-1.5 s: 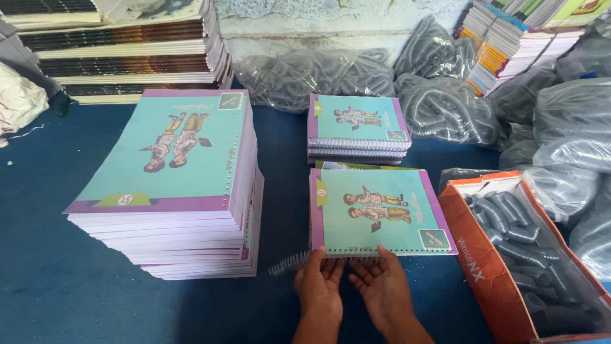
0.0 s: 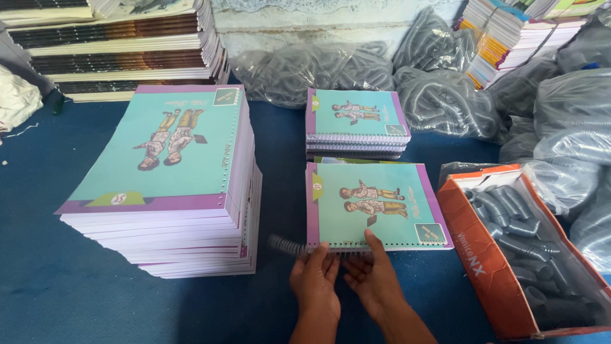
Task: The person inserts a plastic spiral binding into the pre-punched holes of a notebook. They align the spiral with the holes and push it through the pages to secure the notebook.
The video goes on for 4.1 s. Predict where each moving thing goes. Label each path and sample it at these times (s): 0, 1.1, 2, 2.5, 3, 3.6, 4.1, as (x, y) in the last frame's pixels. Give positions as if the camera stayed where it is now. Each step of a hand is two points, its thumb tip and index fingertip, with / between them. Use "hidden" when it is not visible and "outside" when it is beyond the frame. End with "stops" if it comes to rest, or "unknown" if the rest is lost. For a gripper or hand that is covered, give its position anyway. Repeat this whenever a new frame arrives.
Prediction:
left hand: (323, 244)/(319, 246) (316, 233)/(326, 240) (308, 238)/(314, 241) (304, 240)/(311, 241) (315, 249)/(311, 239) (310, 245)/(303, 244) (311, 242)/(308, 241)
right hand: (370, 236)/(355, 250) (384, 247)/(371, 246) (394, 244)/(376, 247) (406, 240)/(384, 245) (381, 245)/(372, 251) (382, 235)/(365, 256) (369, 241)/(365, 253)

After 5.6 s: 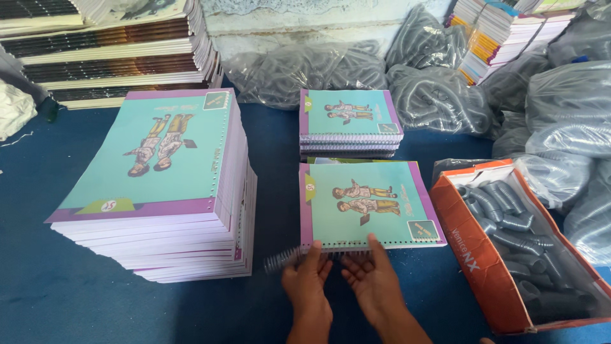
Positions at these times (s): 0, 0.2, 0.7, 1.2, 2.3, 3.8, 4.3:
left hand: (317, 245)/(312, 247) (310, 237)/(312, 249) (313, 250)/(307, 239) (304, 239)/(314, 245) (319, 245)/(312, 245) (311, 242)/(311, 237) (323, 234)/(318, 242)
right hand: (373, 239)/(357, 245) (377, 242)/(362, 243) (377, 235)/(362, 250) (364, 247)/(363, 242) (374, 235)/(359, 246) (363, 243)/(360, 248) (357, 249)/(357, 241)

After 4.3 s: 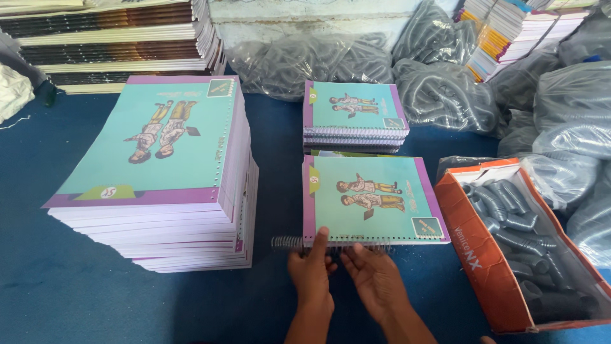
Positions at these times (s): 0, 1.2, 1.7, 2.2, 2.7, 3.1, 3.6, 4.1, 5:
left hand: (325, 230)/(319, 237) (317, 237)/(317, 238) (311, 245)/(313, 238) (316, 231)/(315, 246) (323, 240)/(310, 244) (315, 238)/(317, 235) (318, 228)/(324, 240) (325, 233)/(326, 246) (314, 229)/(313, 244)
right hand: (359, 245)/(359, 237) (400, 244)/(378, 242) (396, 234)/(379, 237) (384, 236)/(378, 228) (385, 231)/(374, 236) (372, 237)/(367, 244) (372, 244)/(369, 239) (404, 235)/(377, 237) (382, 238)/(375, 230)

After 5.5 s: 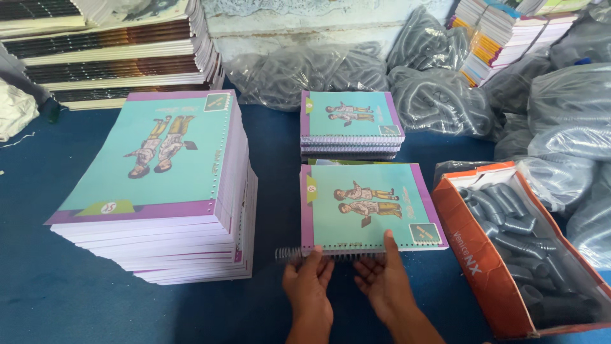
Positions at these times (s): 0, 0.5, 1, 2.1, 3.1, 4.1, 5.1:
left hand: (316, 248)/(310, 249) (318, 248)/(307, 243) (306, 243)/(312, 247) (314, 253)/(304, 247) (316, 248)/(307, 249) (303, 238)/(304, 244) (312, 244)/(300, 250)
right hand: (388, 237)/(369, 251) (370, 242)/(366, 256) (377, 242)/(371, 249) (401, 228)/(385, 247) (403, 232)/(386, 238) (374, 244)/(373, 240) (379, 236)/(370, 244)

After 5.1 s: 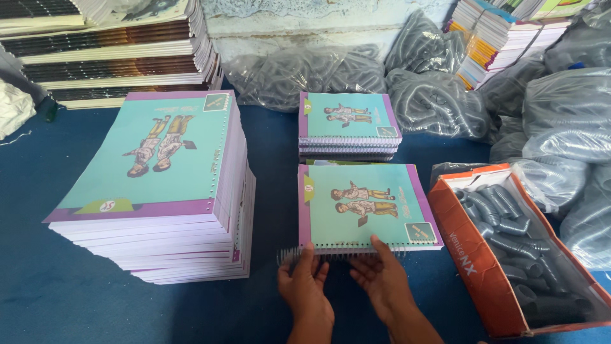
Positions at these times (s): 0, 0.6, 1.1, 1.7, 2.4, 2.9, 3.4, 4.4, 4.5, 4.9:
left hand: (309, 247)/(297, 253) (302, 240)/(291, 252) (305, 249)/(297, 245) (304, 247)/(303, 246) (315, 251)/(304, 249) (305, 246)/(305, 245) (307, 239)/(312, 251) (309, 241)/(310, 254) (302, 245)/(302, 251) (312, 243)/(307, 253)
right hand: (376, 240)/(366, 247) (396, 242)/(383, 244) (400, 233)/(380, 247) (385, 238)/(383, 253) (387, 237)/(383, 254) (383, 240)/(378, 251) (411, 243)/(390, 245) (389, 250)/(387, 243) stops

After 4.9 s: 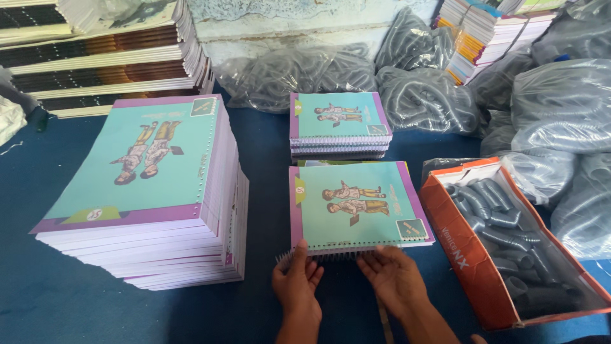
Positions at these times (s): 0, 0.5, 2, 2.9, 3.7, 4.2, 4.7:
left hand: (303, 243)/(300, 254) (299, 250)/(285, 251) (304, 254)/(296, 247) (301, 249)/(298, 247) (305, 251)/(301, 243) (296, 239)/(305, 248) (305, 247)/(298, 255)
right hand: (380, 243)/(375, 239) (378, 236)/(372, 252) (405, 228)/(381, 249) (404, 236)/(385, 244) (392, 238)/(386, 245) (384, 249)/(381, 239) (388, 248)/(378, 248)

